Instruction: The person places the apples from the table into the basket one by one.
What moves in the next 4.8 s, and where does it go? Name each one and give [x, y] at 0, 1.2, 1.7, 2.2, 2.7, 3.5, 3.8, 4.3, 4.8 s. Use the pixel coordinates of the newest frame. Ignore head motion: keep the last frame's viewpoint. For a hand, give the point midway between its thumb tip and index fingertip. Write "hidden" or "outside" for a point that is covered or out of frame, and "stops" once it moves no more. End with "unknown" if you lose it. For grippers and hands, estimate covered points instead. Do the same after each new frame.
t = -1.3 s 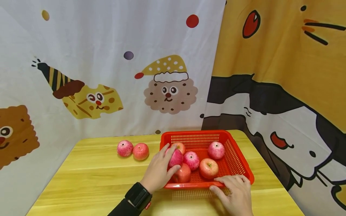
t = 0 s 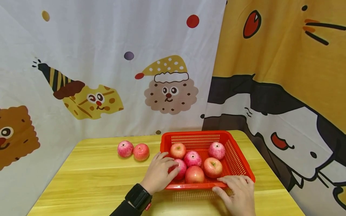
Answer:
coral red apple: [141, 152] [141, 152] [141, 152] [143, 150] [145, 155] [145, 157] [171, 166] [182, 171] [182, 172]

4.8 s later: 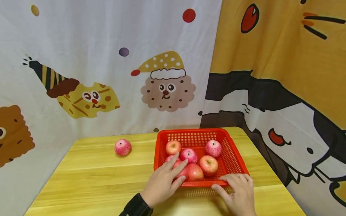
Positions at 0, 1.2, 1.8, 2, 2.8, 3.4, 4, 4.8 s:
pink streaked apple: [123, 147] [123, 147] [123, 145] [123, 145] [125, 154] [154, 151] [197, 170] [204, 169]
left hand: [188, 171] [143, 145] [134, 145] [130, 145] [132, 154] [162, 152] [207, 175] [212, 173]

